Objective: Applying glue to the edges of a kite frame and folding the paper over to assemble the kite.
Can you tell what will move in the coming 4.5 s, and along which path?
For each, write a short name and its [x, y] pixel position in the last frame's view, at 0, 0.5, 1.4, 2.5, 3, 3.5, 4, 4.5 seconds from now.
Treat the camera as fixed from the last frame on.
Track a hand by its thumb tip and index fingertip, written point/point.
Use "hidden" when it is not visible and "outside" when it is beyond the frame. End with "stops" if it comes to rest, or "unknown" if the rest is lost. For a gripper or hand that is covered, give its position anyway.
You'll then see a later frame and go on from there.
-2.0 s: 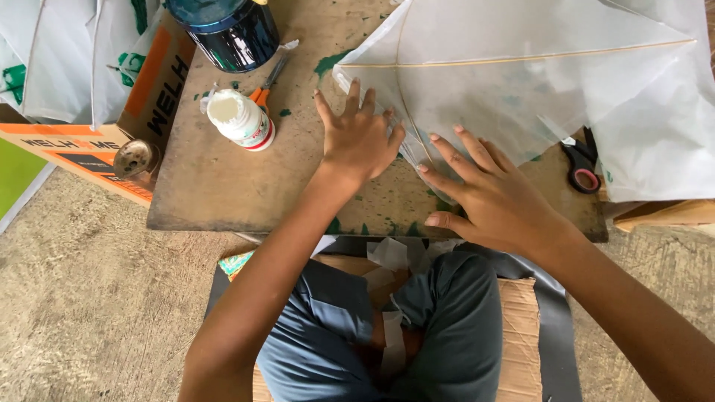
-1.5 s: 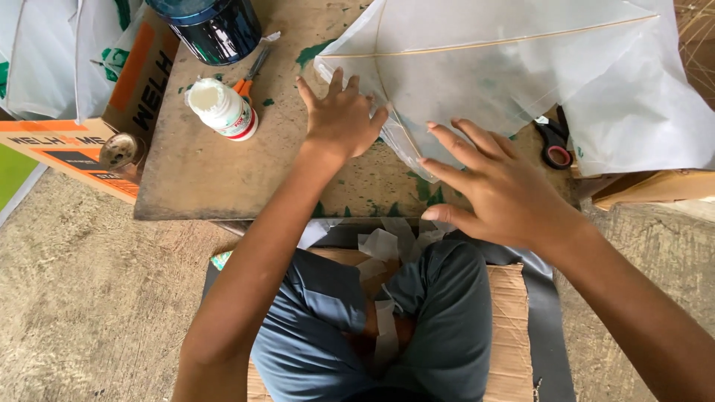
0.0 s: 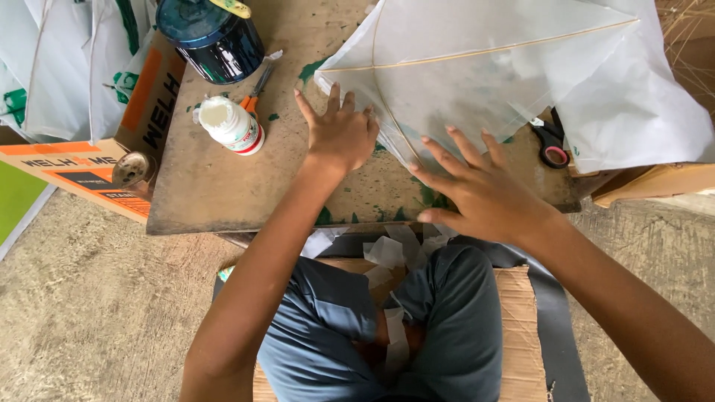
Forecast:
white paper kite with bamboo frame: [463, 58] [464, 57] [447, 35] [442, 26] [441, 26] [440, 25] stops
left hand: [373, 115]/[370, 113] [373, 115]/[368, 110] [390, 148]/[399, 126] [436, 138]/[438, 134] [436, 145]/[438, 137] [435, 146]/[436, 137] [418, 141]/[418, 136] [422, 129]/[418, 130]
right hand: [422, 221]/[409, 168] [427, 190]/[406, 147] [457, 158]/[433, 129] [462, 149]/[456, 116] [469, 146]/[460, 120] [462, 149]/[460, 122] stops

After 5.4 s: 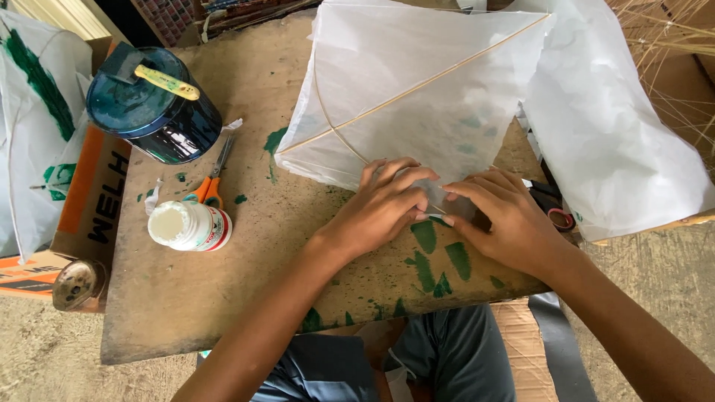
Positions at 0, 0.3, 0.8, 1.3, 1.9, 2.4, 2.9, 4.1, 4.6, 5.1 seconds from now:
left hand: [425, 213]/[417, 212] [419, 217]/[419, 215] [430, 217]/[428, 202] [430, 203]/[428, 202] [429, 200]/[426, 200] [420, 194]/[419, 189] [413, 192]/[413, 185] [401, 194]/[401, 191] stops
right hand: [450, 218]/[442, 191] [452, 211]/[446, 195] [450, 211]/[444, 196] [449, 213]/[442, 177] [449, 212]/[446, 168] [453, 207]/[447, 168] [446, 208]/[441, 159] [428, 197]/[427, 155] stops

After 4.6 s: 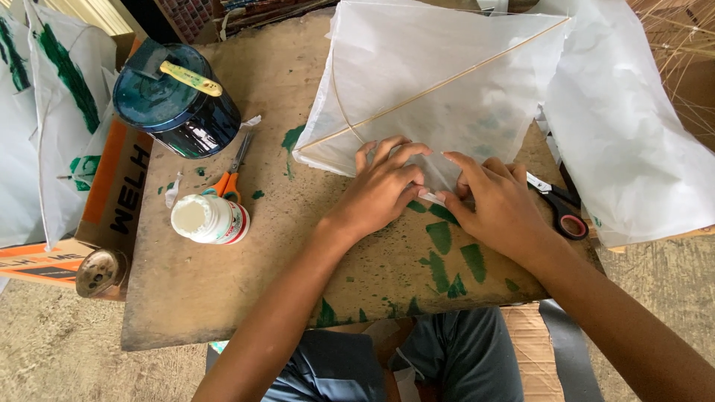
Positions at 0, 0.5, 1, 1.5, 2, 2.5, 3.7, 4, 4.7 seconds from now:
left hand: [420, 190]/[418, 191] [422, 190]/[417, 189] [418, 187]/[418, 187] [404, 192]/[402, 186] [415, 196]/[413, 193] [416, 190]/[417, 185] [431, 196]/[428, 196] [430, 190]/[426, 191] [408, 190]/[403, 187]
right hand: [445, 197]/[446, 157] [450, 198]/[450, 153] [452, 196]/[450, 153] [461, 205]/[454, 157] [447, 202]/[443, 159] [443, 200]/[440, 160] [450, 191]/[445, 160] [450, 190]/[450, 159] [452, 199]/[450, 161]

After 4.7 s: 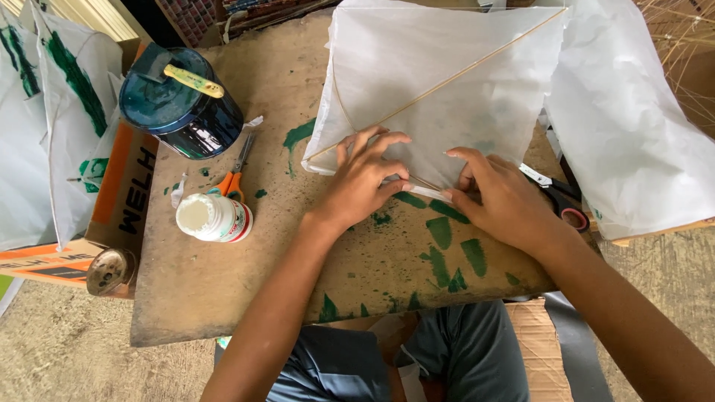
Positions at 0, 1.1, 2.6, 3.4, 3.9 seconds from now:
white paper kite with bamboo frame: [432, 90] [410, 115] [407, 114] [407, 111] [410, 107]
left hand: [407, 186]/[402, 184] [423, 216]/[415, 210] [400, 196]/[393, 190] [369, 198]/[368, 199] [368, 198]/[370, 187]
right hand: [452, 195]/[448, 157] [453, 210]/[440, 167] [437, 208]/[437, 165] [402, 201]/[395, 166] [402, 203]/[397, 162]

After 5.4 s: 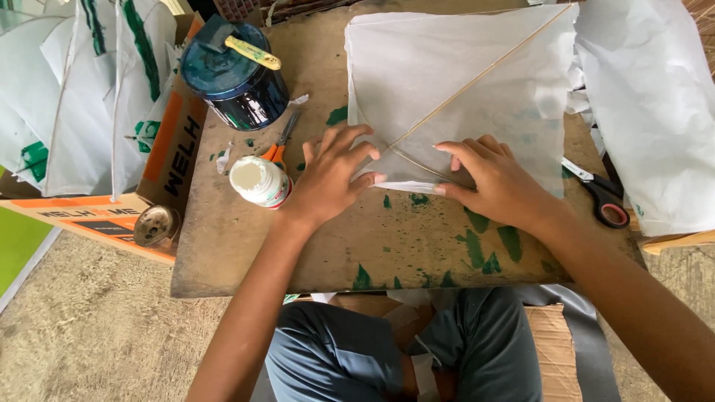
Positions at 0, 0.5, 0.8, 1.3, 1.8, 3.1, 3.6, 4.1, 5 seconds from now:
white paper kite with bamboo frame: [452, 100] [414, 114] [414, 111] [414, 118] [448, 113] [452, 108] [456, 108] [478, 115] [494, 114]
left hand: [377, 178]/[377, 161] [386, 217]/[371, 204] [377, 229]/[373, 223] [373, 234]/[369, 225] [356, 204]/[356, 206] [384, 194]/[370, 158] [385, 197]/[367, 152] [466, 198]/[452, 143] [493, 183]/[462, 121]
right hand: [440, 189]/[437, 150] [447, 202]/[432, 159] [408, 215]/[389, 166] [405, 206]/[394, 172] [408, 198]/[398, 166] [414, 196]/[406, 154] [439, 200]/[441, 141] [522, 190]/[519, 148] [589, 180]/[591, 145]

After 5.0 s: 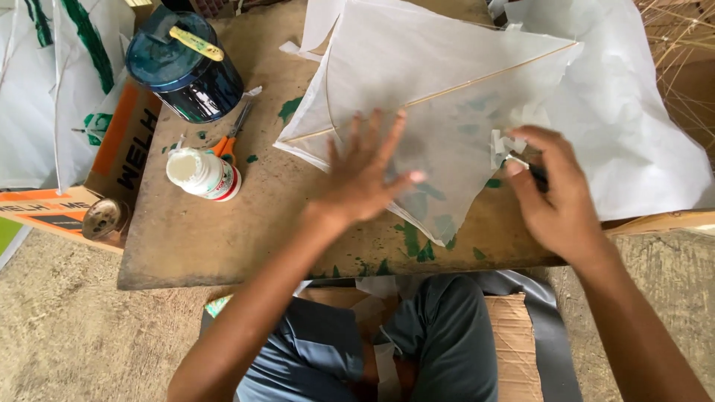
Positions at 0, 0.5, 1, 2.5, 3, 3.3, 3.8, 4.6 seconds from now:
white paper kite with bamboo frame: [425, 103] [420, 105] [424, 103] [425, 113] [442, 132] [436, 127] [437, 123] [433, 115]
left hand: [422, 170]/[400, 110] [433, 205]/[420, 147] [348, 160]/[353, 92] [430, 193]/[430, 141] [353, 169]/[337, 97] [414, 181]/[393, 128] [382, 172]/[371, 99] [357, 157]/[353, 115]
right hand: [510, 166]/[511, 132] [461, 193]/[455, 162] [484, 187]/[480, 158] [460, 187]/[448, 146] [490, 177]/[486, 135] [456, 232]/[430, 182] [438, 207]/[419, 154] [382, 191]/[379, 133]

